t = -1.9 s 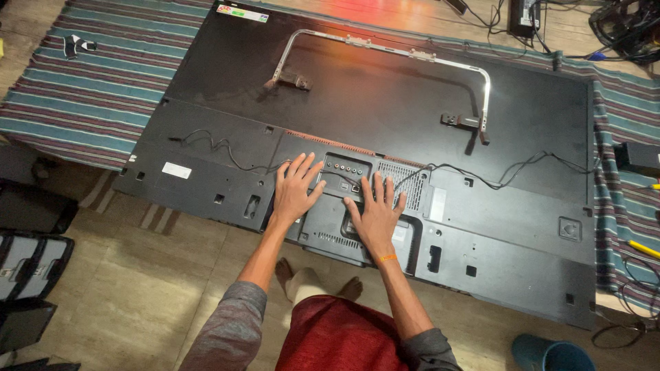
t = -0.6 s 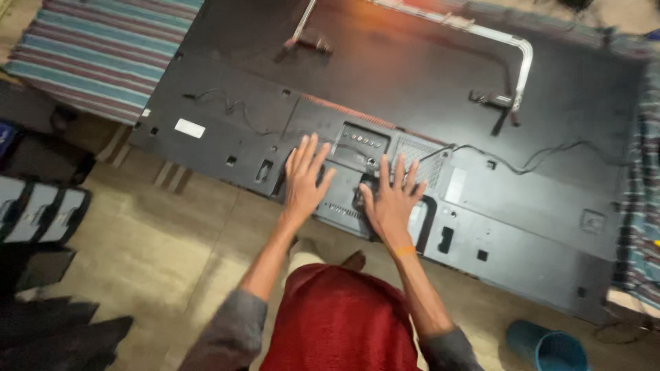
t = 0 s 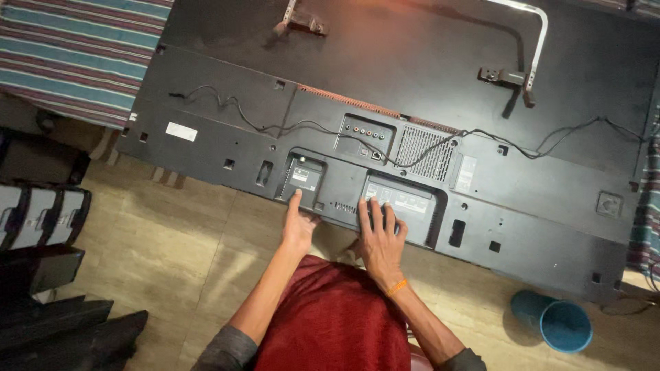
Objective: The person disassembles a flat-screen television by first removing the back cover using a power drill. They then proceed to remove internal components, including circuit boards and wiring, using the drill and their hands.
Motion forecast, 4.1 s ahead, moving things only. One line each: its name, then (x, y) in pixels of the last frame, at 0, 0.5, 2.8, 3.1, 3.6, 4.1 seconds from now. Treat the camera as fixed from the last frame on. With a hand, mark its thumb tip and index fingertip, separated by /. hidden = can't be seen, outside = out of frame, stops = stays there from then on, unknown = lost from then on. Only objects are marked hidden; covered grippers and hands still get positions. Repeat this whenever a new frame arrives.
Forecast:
large black flat-screen television: (397, 122) (367, 119) outside outside outside outside
left hand: (297, 194)/(306, 192) (307, 208)/(320, 211) unknown
right hand: (365, 230)/(364, 200) (360, 254)/(354, 213) unknown

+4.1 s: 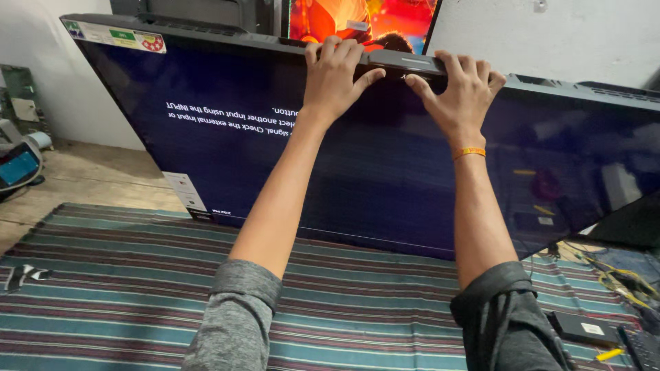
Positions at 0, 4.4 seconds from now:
large black flat-screen television: (371, 160) (375, 146)
left hand: (383, 74)/(359, 50) (373, 77)/(340, 42)
right hand: (406, 81)/(437, 58) (430, 81)/(488, 76)

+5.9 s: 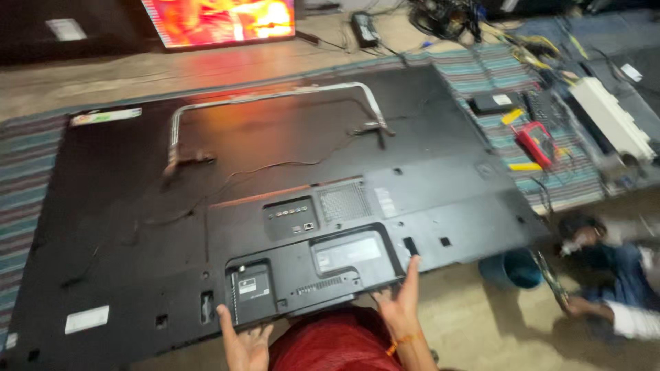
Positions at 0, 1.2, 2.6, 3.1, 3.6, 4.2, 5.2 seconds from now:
large black flat-screen television: (273, 201) (272, 214) (305, 222) (305, 222) (305, 222) (311, 214) (256, 201)
thin black power cable: (278, 165) (278, 165) (278, 165) (319, 205) (336, 188) (287, 192) (287, 192)
left hand: (216, 311)/(241, 300) (237, 330)/(255, 332) unknown
right hand: (412, 262)/(396, 254) (388, 310)/(368, 310) (505, 175)/(507, 169) (472, 119)/(473, 117) (498, 81)/(498, 74) (500, 163)/(497, 160) (345, 239)/(352, 219)

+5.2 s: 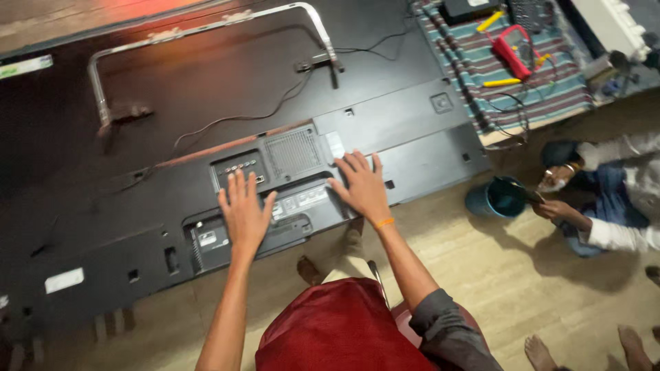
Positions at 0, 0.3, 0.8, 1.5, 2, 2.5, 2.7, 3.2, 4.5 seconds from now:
thin black power cable: (253, 117) (253, 117) (253, 117) (253, 117) (253, 117) (270, 137) (254, 145) (279, 121) (381, 47)
left hand: (273, 194)/(250, 174) (274, 194)/(253, 175) (273, 194)/(258, 178) (258, 201)/(247, 186) (78, 260)/(50, 266) (86, 249)/(77, 253) (95, 264)/(80, 262) (148, 308)/(147, 293) (262, 219)/(259, 213)
right hand: (331, 181)/(338, 159) (332, 183)/(340, 163) (335, 187)/(345, 168) (336, 181)/(343, 163) (306, 206)/(307, 192) (185, 265)/(181, 256) (118, 284)/(125, 257) (313, 31)/(315, 23) (376, 179)/(365, 176)

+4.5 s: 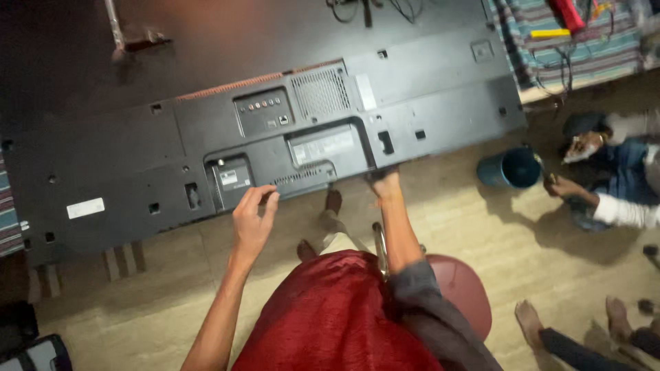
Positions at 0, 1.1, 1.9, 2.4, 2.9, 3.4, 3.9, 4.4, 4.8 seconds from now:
wooden tool drawer: hidden (383, 223) (410, 214) (374, 199) hidden hidden hidden hidden hidden
left hand: (277, 198)/(274, 193) (329, 289)/(314, 250) (347, 288)/(328, 246) (316, 243)/(297, 225) (323, 255)/(315, 235) (413, 253)/(412, 224) (471, 252)/(474, 220) (508, 225)/(520, 191) (518, 215)/(537, 183)
right hand: (386, 156)/(374, 153) (419, 238)/(417, 243) (381, 242)/(381, 233) (362, 212)/(364, 212) (347, 254)/(350, 254) (439, 263)/(440, 245) (507, 288)/(509, 270) (531, 239)/(534, 234) (528, 222)/(531, 222)

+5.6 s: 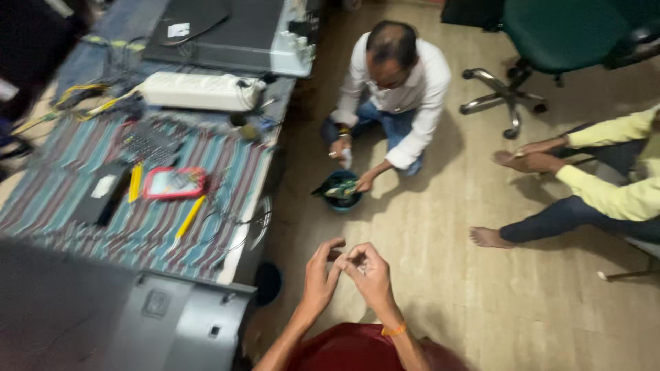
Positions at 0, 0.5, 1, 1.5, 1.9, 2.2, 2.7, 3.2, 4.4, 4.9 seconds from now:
blue cordless drill: hidden hidden hidden hidden hidden hidden hidden (356, 6) outside (377, 26)
left hand: (344, 260)/(342, 240) (478, 171)/(477, 156) (552, 50)/(548, 43) outside outside outside outside (381, 12)/(377, 19) outside (411, 11)/(401, 23)
right hand: (343, 262)/(351, 257) (481, 173)/(485, 179) (553, 70)/(560, 67) outside outside outside outside outside outside (386, 19)/(384, 25)

